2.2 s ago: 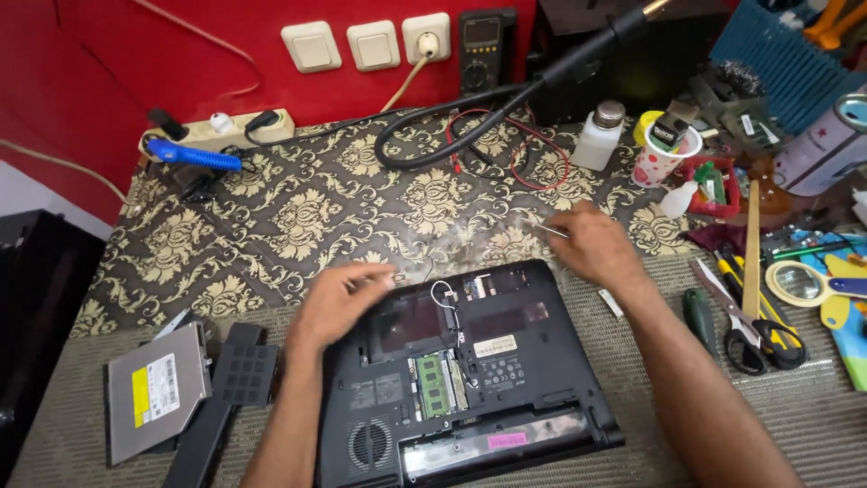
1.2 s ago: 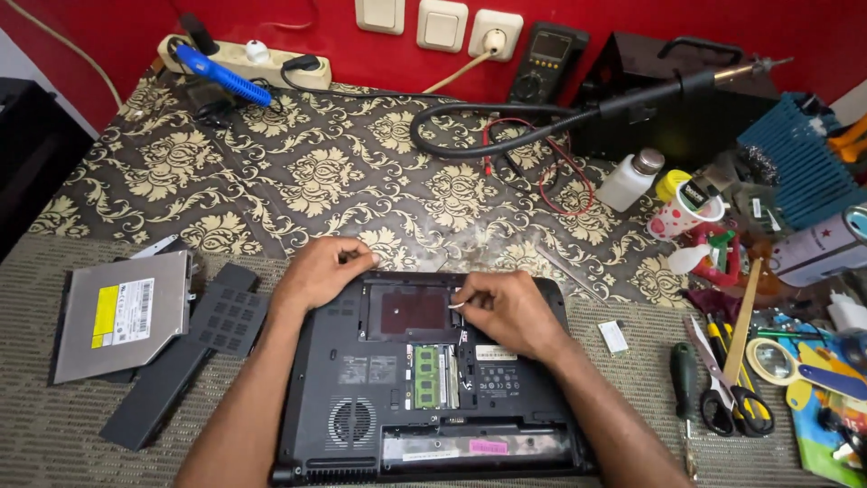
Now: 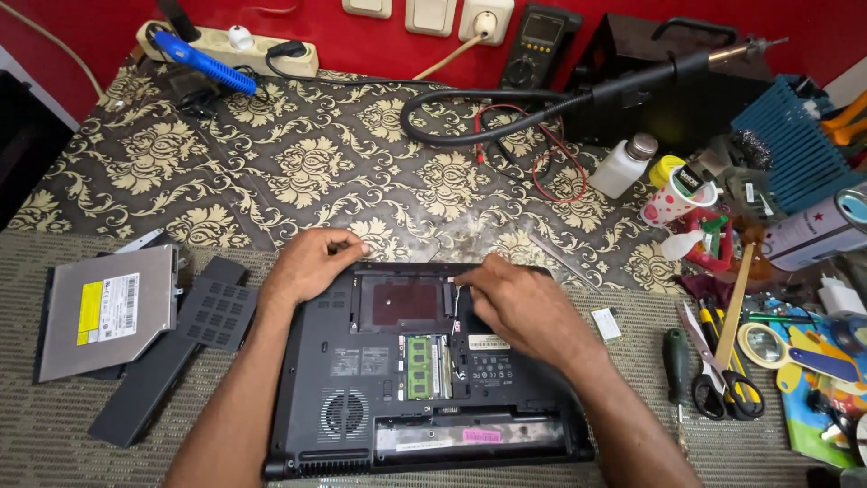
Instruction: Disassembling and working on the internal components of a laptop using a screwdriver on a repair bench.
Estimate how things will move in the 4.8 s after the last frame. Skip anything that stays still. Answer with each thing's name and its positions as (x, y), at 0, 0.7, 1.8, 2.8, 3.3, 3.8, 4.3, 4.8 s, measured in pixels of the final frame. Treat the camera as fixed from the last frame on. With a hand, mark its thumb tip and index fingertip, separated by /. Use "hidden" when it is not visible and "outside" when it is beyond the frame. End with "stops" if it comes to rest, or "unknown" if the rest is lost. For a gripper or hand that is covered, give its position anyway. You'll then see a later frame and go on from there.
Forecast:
thin white antenna cable: (457, 298) (462, 318) (459, 329) (470, 290) (460, 274) (498, 305) (539, 306) (488, 282)
right hand: (473, 297)/(466, 293) (474, 325)/(471, 321) (471, 339)/(466, 331) (504, 302)/(501, 289) (436, 351)/(463, 333) (478, 349)/(471, 348) (547, 303)/(533, 295) (601, 267)/(595, 236)

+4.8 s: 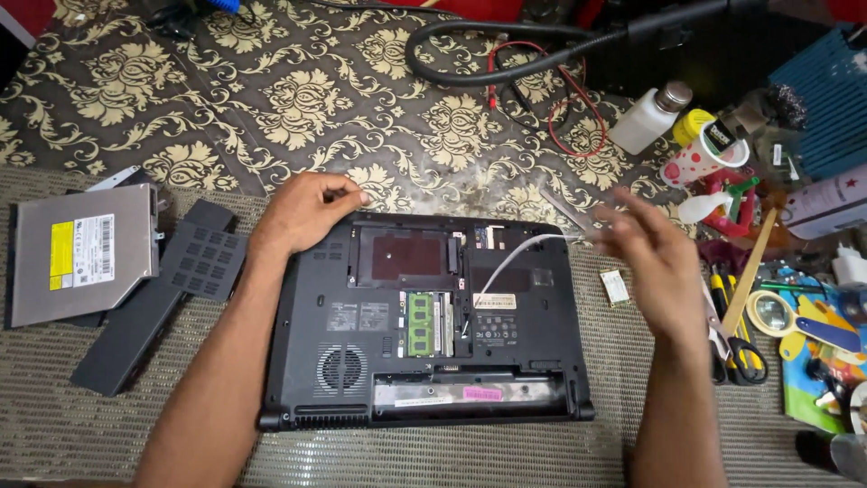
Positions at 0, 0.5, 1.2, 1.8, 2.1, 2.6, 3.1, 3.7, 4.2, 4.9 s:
green-handled screwdriver: (685, 343) (685, 343) (685, 343) (685, 343) (685, 343) (685, 343) (773, 325) (707, 320) (687, 336) (673, 363)
left hand: (367, 200)/(367, 201) (365, 195)/(363, 194) (343, 162)/(346, 176) (193, 199)/(203, 189) (207, 198)/(216, 188) (182, 201)/(189, 192) (208, 204)/(214, 196) (263, 228)/(266, 204) (290, 242)/(284, 217) (288, 239)/(289, 215)
right hand: (622, 224)/(618, 191) (636, 249)/(629, 230) (653, 239)/(646, 225) (648, 230)/(644, 223) (603, 242)/(607, 229) (729, 319)/(746, 307) (785, 329)/(807, 260) (706, 314)/(757, 269) (643, 345)/(733, 307) (704, 387)/(688, 356)

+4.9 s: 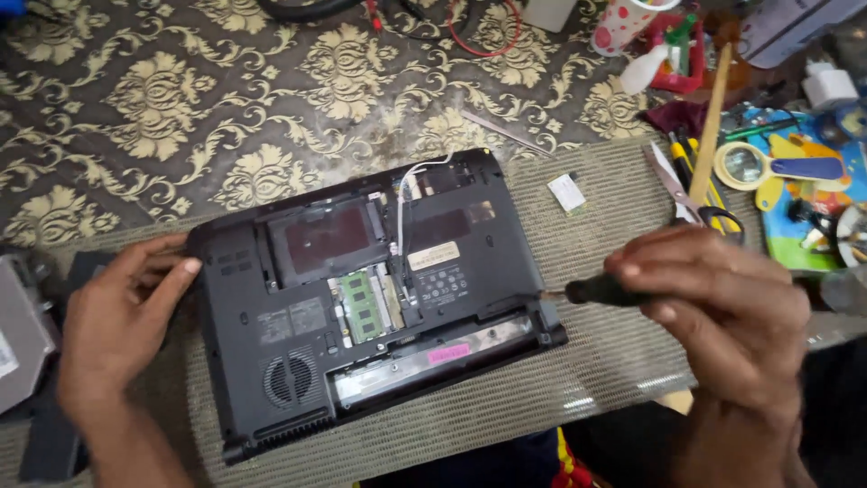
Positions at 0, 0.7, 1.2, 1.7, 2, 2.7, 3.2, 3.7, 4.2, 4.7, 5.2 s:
green-handled screwdriver: (610, 289) (628, 276) (641, 272) (633, 265) (520, 253) (473, 314) (465, 316) (504, 318) (486, 300) (498, 301) (487, 283)
right hand: (648, 307)/(627, 274) (689, 287)/(683, 215) (668, 276)/(670, 221) (638, 266)/(631, 236) (509, 269)/(540, 195) (464, 340)/(475, 275) (481, 344)/(459, 288) (436, 334)/(438, 304) (464, 323)/(453, 297) (448, 339)/(448, 292) (462, 317)/(454, 299)

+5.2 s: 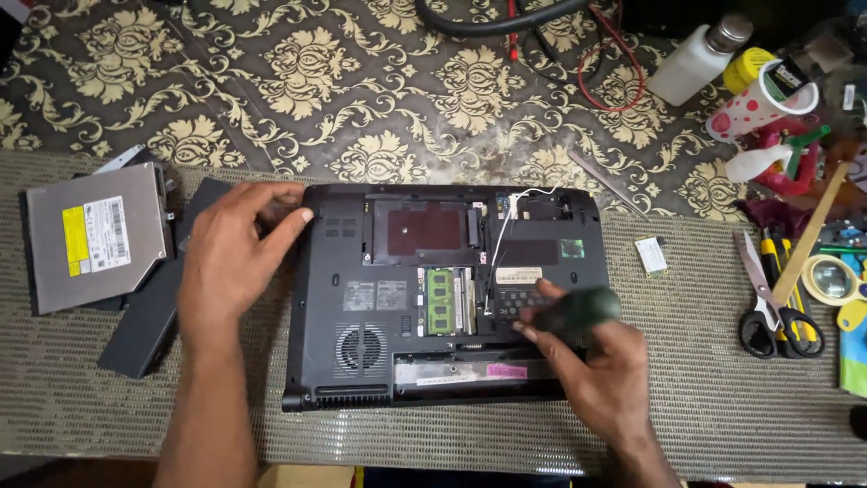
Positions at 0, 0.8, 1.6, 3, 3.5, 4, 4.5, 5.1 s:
green-handled screwdriver: (566, 313) (635, 286) (579, 307) (484, 353) (480, 351) (489, 355) (487, 357) (478, 345)
left hand: (304, 213)/(300, 190) (515, 377)/(509, 341) (495, 374)/(489, 361) (481, 388)/(503, 302) (370, 315)/(362, 274) (313, 310)/(293, 266) stops
right hand: (537, 338)/(537, 318) (581, 327)/(600, 283) (519, 346)/(567, 293) (472, 358)/(477, 350) (473, 358)/(458, 330) (456, 366)/(449, 344) (456, 377)/(450, 338) (448, 361)/(448, 333)

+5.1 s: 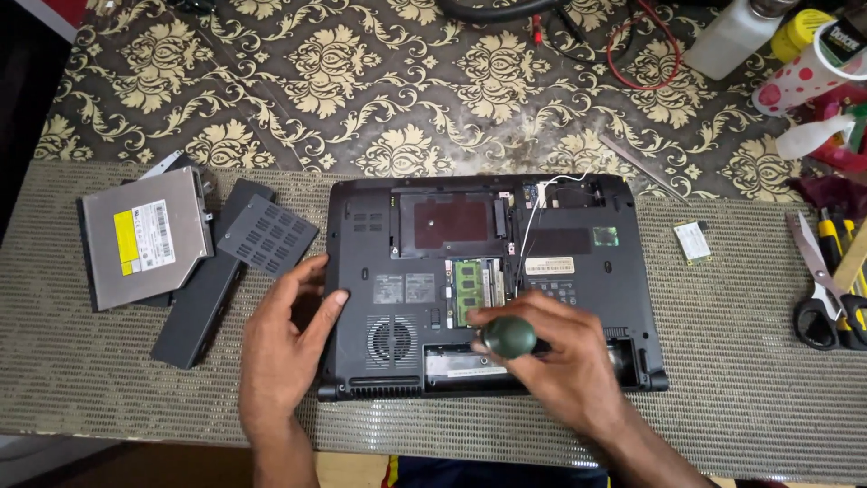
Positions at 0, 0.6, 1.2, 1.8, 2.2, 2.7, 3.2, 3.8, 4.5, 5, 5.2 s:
green-handled screwdriver: (505, 336) (504, 356) (496, 362) (606, 287) (730, 223) (701, 183) (716, 106) (727, 61) (749, 126) (712, 140) (707, 146)
left hand: (341, 302)/(320, 260) (342, 301)/(320, 259) (339, 303)/(321, 263) (446, 346)/(445, 312) (339, 309)/(321, 267) (336, 310)/(317, 269) (336, 309)/(318, 268) (339, 299)/(322, 265) (336, 302)/(318, 268) stops
right hand: (475, 352)/(475, 325) (469, 359)/(473, 330) (475, 360)/(475, 333) (543, 321)/(547, 283) (659, 245)/(700, 197) (655, 211)/(675, 163) (652, 130)/(852, 32) (671, 71)/outside (709, 131)/(828, 76) (687, 143)/(775, 102) (700, 107)/(779, 111)

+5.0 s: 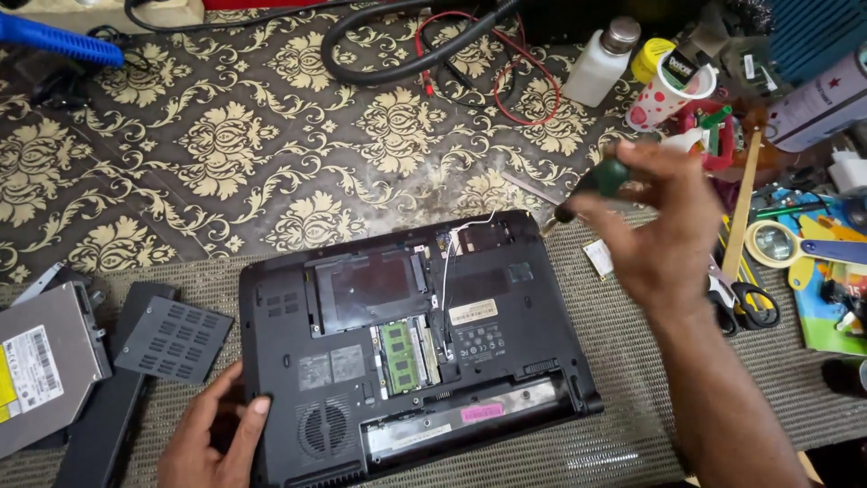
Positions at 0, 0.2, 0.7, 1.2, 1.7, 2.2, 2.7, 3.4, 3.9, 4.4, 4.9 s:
green-handled screwdriver: (589, 190) (589, 191) (590, 196) (592, 194) (582, 196) (583, 190) (589, 190) (591, 195) (588, 201) (585, 201) (628, 137)
right hand: (570, 194)/(631, 153) (576, 157)/(639, 156) (602, 188)/(606, 151) (597, 164)/(618, 153) (605, 182)/(580, 143) (615, 179)/(601, 122) (560, 226)/(555, 193) (546, 228)/(567, 202) (539, 230)/(549, 211) (540, 231)/(550, 211) (581, 173)/(607, 130)

